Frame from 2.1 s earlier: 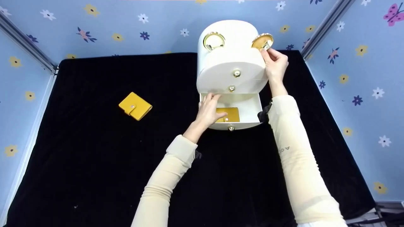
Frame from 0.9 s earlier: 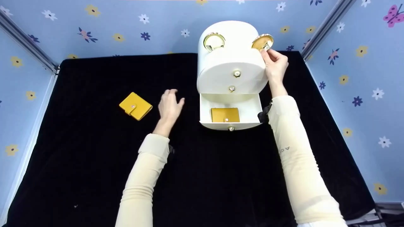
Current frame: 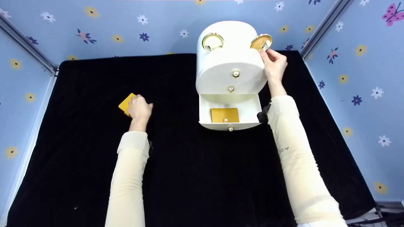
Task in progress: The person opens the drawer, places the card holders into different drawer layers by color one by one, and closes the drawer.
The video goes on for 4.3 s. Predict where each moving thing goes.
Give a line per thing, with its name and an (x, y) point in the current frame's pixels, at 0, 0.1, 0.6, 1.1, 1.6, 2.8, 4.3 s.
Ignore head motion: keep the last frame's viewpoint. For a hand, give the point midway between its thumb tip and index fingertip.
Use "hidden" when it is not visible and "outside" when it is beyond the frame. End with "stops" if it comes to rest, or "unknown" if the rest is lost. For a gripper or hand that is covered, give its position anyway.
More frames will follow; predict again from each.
yellow card holder: (134, 107) (134, 107) (135, 106) (135, 106) (134, 106) (140, 105) (176, 107)
left hand: (142, 98) (138, 99) (132, 101) (132, 101) (134, 102) (142, 106) (172, 111)

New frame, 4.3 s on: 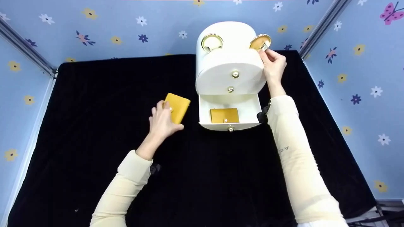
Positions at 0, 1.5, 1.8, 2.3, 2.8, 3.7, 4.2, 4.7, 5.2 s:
yellow card holder: (175, 108) (222, 108) (224, 107) (222, 113) (219, 110) stops
left hand: (172, 112) (214, 110) (217, 109) (219, 102) (222, 105) (225, 120) (227, 128) stops

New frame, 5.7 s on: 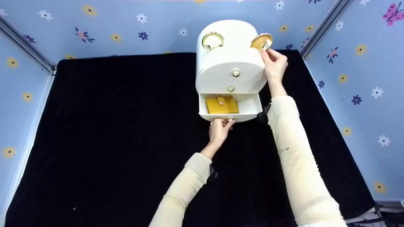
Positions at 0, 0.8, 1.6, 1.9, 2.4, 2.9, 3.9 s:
white drawer with gold knob: (230, 107) (229, 102) (229, 99) stops
left hand: (229, 120) (228, 110) (226, 104) (226, 102) (226, 101) (226, 101) (218, 105)

